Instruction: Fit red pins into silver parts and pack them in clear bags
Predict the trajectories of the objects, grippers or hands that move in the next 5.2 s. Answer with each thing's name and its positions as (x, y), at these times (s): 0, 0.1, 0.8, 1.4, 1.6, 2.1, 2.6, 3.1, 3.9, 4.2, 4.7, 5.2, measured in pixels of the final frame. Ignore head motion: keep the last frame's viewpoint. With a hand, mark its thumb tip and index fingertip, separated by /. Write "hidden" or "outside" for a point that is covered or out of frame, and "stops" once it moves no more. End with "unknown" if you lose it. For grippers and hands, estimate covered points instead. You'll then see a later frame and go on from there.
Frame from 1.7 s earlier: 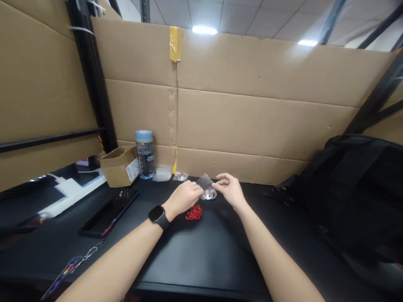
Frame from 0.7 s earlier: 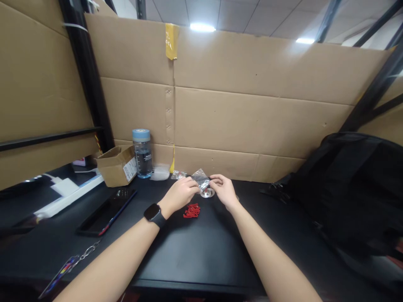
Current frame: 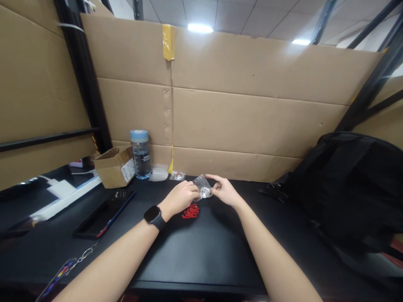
clear plastic bag: (201, 185) (201, 187) (155, 174) (155, 170) (148, 169) (156, 173) (158, 169) (156, 167) (160, 169) stops
left hand: (195, 196)/(199, 200) (195, 195)/(199, 200) (158, 184)/(158, 184) (155, 178)/(160, 177) (153, 175)/(157, 173) (157, 179)/(158, 182) (158, 179)/(162, 174) (155, 173)/(159, 171) (164, 182)/(166, 178) (164, 182)/(166, 178) (164, 179)/(164, 174) (176, 182)/(178, 181)
right hand: (212, 192)/(205, 177) (212, 193)/(205, 182) (214, 185)/(210, 174) (213, 186)/(209, 177) (214, 186)/(209, 177) (211, 188)/(207, 183) (211, 189)/(207, 184) (211, 189)/(206, 186) (208, 194)/(204, 192) (208, 195)/(204, 193) (205, 198)/(205, 193) (205, 197)/(203, 188)

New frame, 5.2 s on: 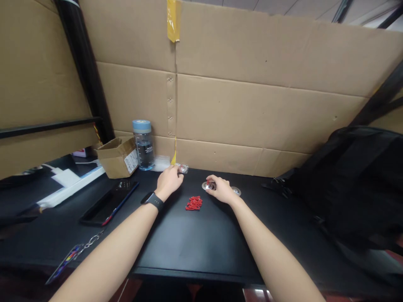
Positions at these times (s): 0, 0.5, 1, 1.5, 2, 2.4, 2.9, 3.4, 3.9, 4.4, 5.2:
silver disc: (211, 185) (206, 176) (205, 179) (236, 189) (234, 191) hidden hidden hidden hidden hidden hidden
silver disc: (205, 186) (205, 186) (205, 186) (205, 186) (205, 186) (213, 188) (208, 191) (211, 196) (233, 188) (236, 191) hidden
red pin: (208, 183) (206, 175) (201, 178) (194, 197) hidden hidden hidden hidden hidden hidden hidden
red pin: hidden hidden hidden (211, 188) (211, 188) (211, 188) (202, 190) (201, 187) (197, 197) hidden hidden
left hand: (180, 175)/(181, 173) (201, 181)/(202, 178) (199, 180)/(199, 181) (192, 195)/(192, 197) (196, 189)/(194, 191) (197, 186)/(197, 189) (201, 191)/(202, 191) (200, 187)/(198, 188) (197, 199)/(195, 198) (193, 187)/(193, 186) (192, 183)/(193, 176)
right hand: (208, 190)/(207, 181) (203, 180)/(208, 170) (201, 185)/(205, 172) (237, 193)/(236, 186) (238, 198)/(234, 188) (216, 192)/(210, 187) (203, 192)/(200, 192) (210, 188)/(209, 192) (234, 184)/(234, 188) (232, 187)/(233, 187) (227, 184)/(225, 180)

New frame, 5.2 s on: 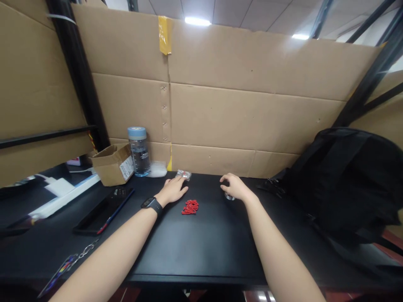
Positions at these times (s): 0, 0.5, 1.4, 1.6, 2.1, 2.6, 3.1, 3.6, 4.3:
clear plastic bag: (184, 175) (199, 186) (205, 182) (208, 179) (201, 176) (156, 167) (159, 169) stops
silver disc: (185, 176) (199, 186) (203, 192) (205, 193) (205, 193) (205, 193) (205, 192) (203, 184) (196, 182)
left hand: (188, 187)/(189, 180) (190, 188)/(194, 185) (193, 195)/(198, 191) (190, 191)/(195, 184) (200, 187)/(206, 186) (159, 174)/(162, 175) (160, 178)/(164, 177) (168, 175)/(171, 171) (196, 185)/(197, 185)
right hand: (223, 187)/(220, 183) (205, 190)/(199, 187) (213, 173)/(212, 175) (219, 169)/(217, 170) (206, 173)/(206, 173) (210, 174)/(209, 172) (203, 198)/(201, 192) (200, 191)/(198, 181) (196, 187)/(200, 178)

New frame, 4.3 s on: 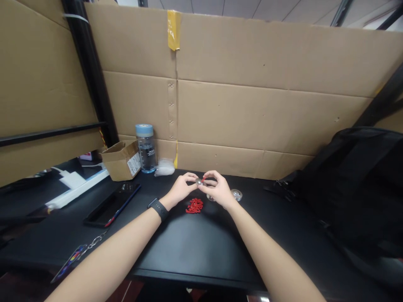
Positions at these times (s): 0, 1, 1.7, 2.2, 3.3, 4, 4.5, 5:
silver disc: (201, 181) (236, 190) (234, 194) hidden hidden hidden hidden hidden
silver disc: (211, 197) (211, 197) (211, 197) (210, 196) (204, 188) (235, 193) hidden hidden
red pin: (203, 180) (196, 190) (195, 201) hidden hidden hidden hidden hidden
red pin: (212, 197) (212, 197) (212, 197) (213, 195) (200, 189) hidden hidden hidden
left hand: (200, 185)/(201, 185) (194, 192)/(192, 192) (195, 202)/(192, 202) (195, 189)/(193, 191) (198, 189)/(198, 191) (198, 190)/(197, 192) (200, 195)/(198, 197) (201, 195)/(198, 198)
right hand: (200, 187)/(205, 177) (237, 190)/(235, 185) (237, 198)/(233, 191) (214, 198)/(212, 197) (200, 197)/(199, 184) (236, 202)/(233, 190) (231, 200)/(228, 189) (232, 201)/(229, 193)

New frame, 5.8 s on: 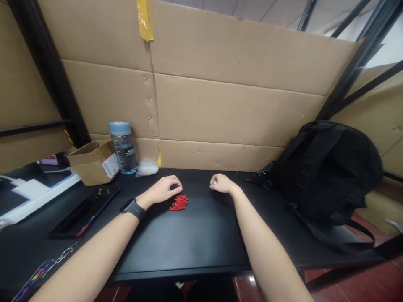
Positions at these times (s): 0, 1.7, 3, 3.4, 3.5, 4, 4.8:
stack of silver discs: (213, 184) hidden hidden hidden hidden (220, 174) (212, 181)

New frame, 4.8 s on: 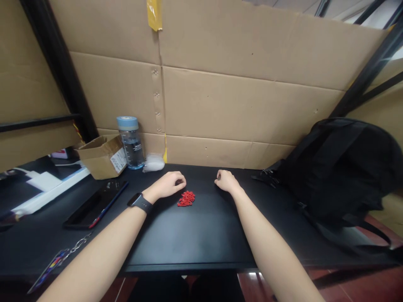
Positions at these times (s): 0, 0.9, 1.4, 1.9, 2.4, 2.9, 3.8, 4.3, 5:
left hand: (186, 184)/(185, 187) (185, 184)/(184, 187) (185, 184)/(184, 186) (185, 184)/(184, 186) (185, 184)/(184, 186) (184, 184)/(183, 186) (171, 191)/(175, 186) (159, 231)/(162, 208) (167, 226)/(169, 205)
right hand: (217, 183)/(218, 180) (220, 184)/(220, 177) (219, 184)/(221, 176) (217, 184)/(219, 175) (216, 184)/(218, 175) (217, 184)/(218, 177) (219, 188)/(224, 170) (233, 238)/(231, 217) (228, 232)/(229, 212)

